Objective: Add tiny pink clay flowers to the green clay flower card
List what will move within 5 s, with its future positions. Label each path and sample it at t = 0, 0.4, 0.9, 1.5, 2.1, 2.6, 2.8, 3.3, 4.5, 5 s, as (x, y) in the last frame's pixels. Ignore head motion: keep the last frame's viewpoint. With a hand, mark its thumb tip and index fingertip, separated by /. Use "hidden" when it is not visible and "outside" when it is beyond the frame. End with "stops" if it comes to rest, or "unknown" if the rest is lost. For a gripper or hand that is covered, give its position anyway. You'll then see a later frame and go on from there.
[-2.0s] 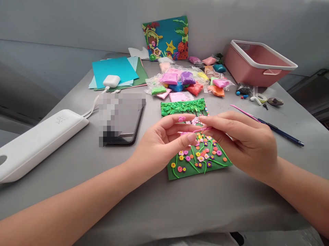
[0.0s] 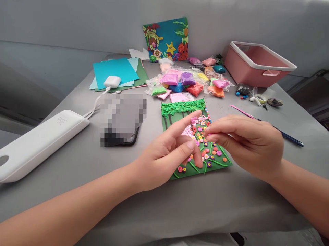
pink sculpting tool: (243, 111) (243, 111) (243, 111) (243, 111) (243, 111) (243, 111) (243, 111) (243, 111) (243, 110) (253, 92)
tiny pink clay flower: (194, 120) (202, 127) (178, 108) (177, 109) (178, 110) (193, 121) (202, 131) (205, 134) (189, 123) (195, 130)
left hand: (199, 142)/(201, 112) (203, 151)/(211, 118) (186, 127)/(191, 101) (184, 128)/(190, 103) (185, 130)/(190, 104) (197, 144)/(206, 116) (198, 152)/(222, 124) (199, 157)/(228, 127) (192, 135)/(201, 126) (196, 139)/(207, 132)
right hand: (209, 135)/(204, 139) (212, 139)/(207, 137) (216, 133)/(214, 135) (210, 136)/(214, 144) (211, 139)/(207, 138) (208, 142)/(206, 137) (208, 137)/(209, 144) (208, 137)/(213, 144) (244, 112)/(247, 112) (238, 108)/(239, 104)

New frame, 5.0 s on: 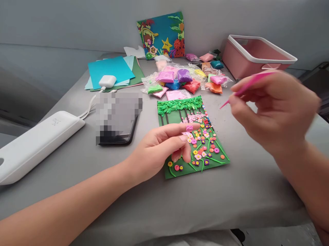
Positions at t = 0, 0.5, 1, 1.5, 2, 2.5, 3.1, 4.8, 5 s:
pink sculpting tool: (248, 85) (242, 137) (239, 138) (240, 138) (274, 126) (232, 150) (237, 157) (246, 151) (245, 151)
pink clay lump: hidden (174, 150) (174, 151) (174, 151) (173, 150) (174, 159) (175, 161) hidden hidden
tiny pink clay flower: (189, 128) (190, 130) (190, 131) (190, 131) (189, 129) (196, 138) (198, 136) (196, 137) (194, 136)
left hand: (190, 137)/(202, 129) (188, 133)/(203, 129) (186, 136)/(203, 130) (189, 136)/(202, 130) (187, 136)/(203, 128) (191, 145)/(213, 150) (193, 145)/(208, 161) (201, 139)/(199, 144) (192, 127)/(196, 145)
right hand: (233, 103)/(233, 99) (213, 135)/(217, 142) (213, 137)/(214, 139) (211, 137)/(213, 140) (243, 121)/(221, 127) (200, 139)/(200, 140) (203, 137)/(199, 141) (246, 178)/(216, 155) (245, 174)/(219, 156)

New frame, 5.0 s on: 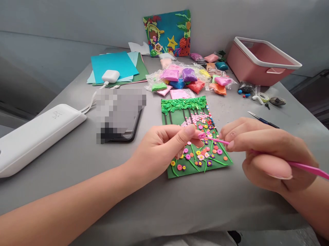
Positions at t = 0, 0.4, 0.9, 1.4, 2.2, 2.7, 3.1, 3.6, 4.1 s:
pink sculpting tool: (262, 154) (259, 154) (265, 126) (222, 133) (218, 134) (223, 134) (219, 135) (227, 134) (231, 135)
tiny pink clay flower: (202, 136) (201, 136) (198, 125) (194, 145) (194, 144) (194, 143) (194, 143) (194, 143) hidden
left hand: (202, 127)/(203, 146) (197, 121)/(205, 137) (177, 120)/(185, 115) (178, 132)/(188, 134) (183, 142)/(196, 144) (184, 142)/(197, 141) (185, 142)/(198, 145) (183, 141)/(196, 143) (201, 131)/(190, 115)
right hand: (261, 177)/(230, 158) (250, 162)/(224, 158) (230, 129)/(225, 132) (208, 135)/(207, 146) (206, 136)/(205, 146) (211, 135)/(209, 145) (208, 136)/(207, 146) (213, 135)/(210, 143) (210, 128)/(197, 125)

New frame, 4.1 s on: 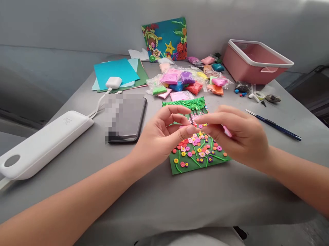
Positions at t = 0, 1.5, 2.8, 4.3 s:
pink sculpting tool: (227, 131) (248, 133) (237, 124) (230, 141)
left hand: (200, 128)/(190, 115) (204, 130)/(202, 126) (191, 124)/(191, 122) (210, 136)/(202, 129)
right hand: (208, 126)/(196, 124) (215, 120)/(212, 125) (206, 122)/(204, 126) (203, 141)/(199, 137)

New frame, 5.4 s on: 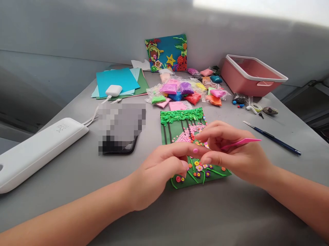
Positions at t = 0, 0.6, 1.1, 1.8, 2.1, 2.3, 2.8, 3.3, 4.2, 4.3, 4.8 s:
pink sculpting tool: (234, 145) (239, 178) (241, 179) (244, 167) (245, 157) (245, 159) (247, 161) (244, 160) (249, 152) (251, 150) (244, 149)
pink clay lump: hidden (191, 155) (192, 153) (187, 152) (185, 147) (186, 149) (186, 154) hidden hidden hidden (188, 168)
tiny pink clay flower: (195, 150) (185, 128) (183, 129) (179, 127) (176, 125) (177, 126) (187, 134) (183, 130) (189, 134) (192, 136) (199, 144)
left hand: (187, 165)/(204, 164) (203, 159)/(202, 126) (207, 157)/(198, 130) (203, 151)/(194, 129) (200, 144)/(190, 124) (204, 147)/(192, 130) (205, 156)/(202, 135) (198, 147)/(197, 133) (204, 157)/(205, 132) (205, 160)/(207, 133) (203, 170)/(210, 137)
right hand: (198, 156)/(197, 142) (201, 155)/(195, 156) (203, 155)/(197, 156) (210, 148)/(205, 152) (211, 141)/(207, 146) (207, 148)/(202, 149) (207, 147)/(206, 152) (205, 149)/(202, 153) (206, 149)/(199, 148) (205, 150)/(201, 145) (202, 146)/(211, 148)

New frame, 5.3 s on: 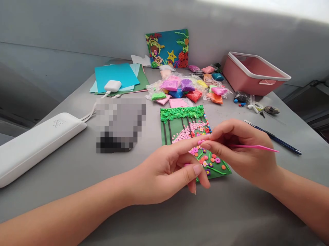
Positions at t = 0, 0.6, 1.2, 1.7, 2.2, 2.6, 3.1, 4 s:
pink sculpting tool: (246, 146) (239, 174) (240, 171) (236, 148) (241, 153) (247, 158) (249, 157) (249, 152)
pink clay lump: (188, 165) (190, 147) (192, 151) (194, 145) (193, 147) (195, 150) hidden hidden
tiny pink clay flower: (200, 142) (183, 123) (186, 129) (180, 125) (181, 127) (181, 124) (186, 125) (197, 133)
left hand: (205, 167)/(214, 138) (206, 151)/(197, 124) (205, 155)/(200, 133) (198, 139)/(194, 128) (200, 140)/(194, 130) (202, 143)/(195, 124) (204, 155)/(198, 118) (213, 178)/(211, 123)
right hand: (201, 143)/(212, 145) (203, 152)/(193, 150) (204, 151)/(199, 156) (208, 136)/(202, 140) (202, 147)/(208, 154) (202, 153)/(206, 156) (205, 150)/(204, 154) (203, 149)/(206, 153)

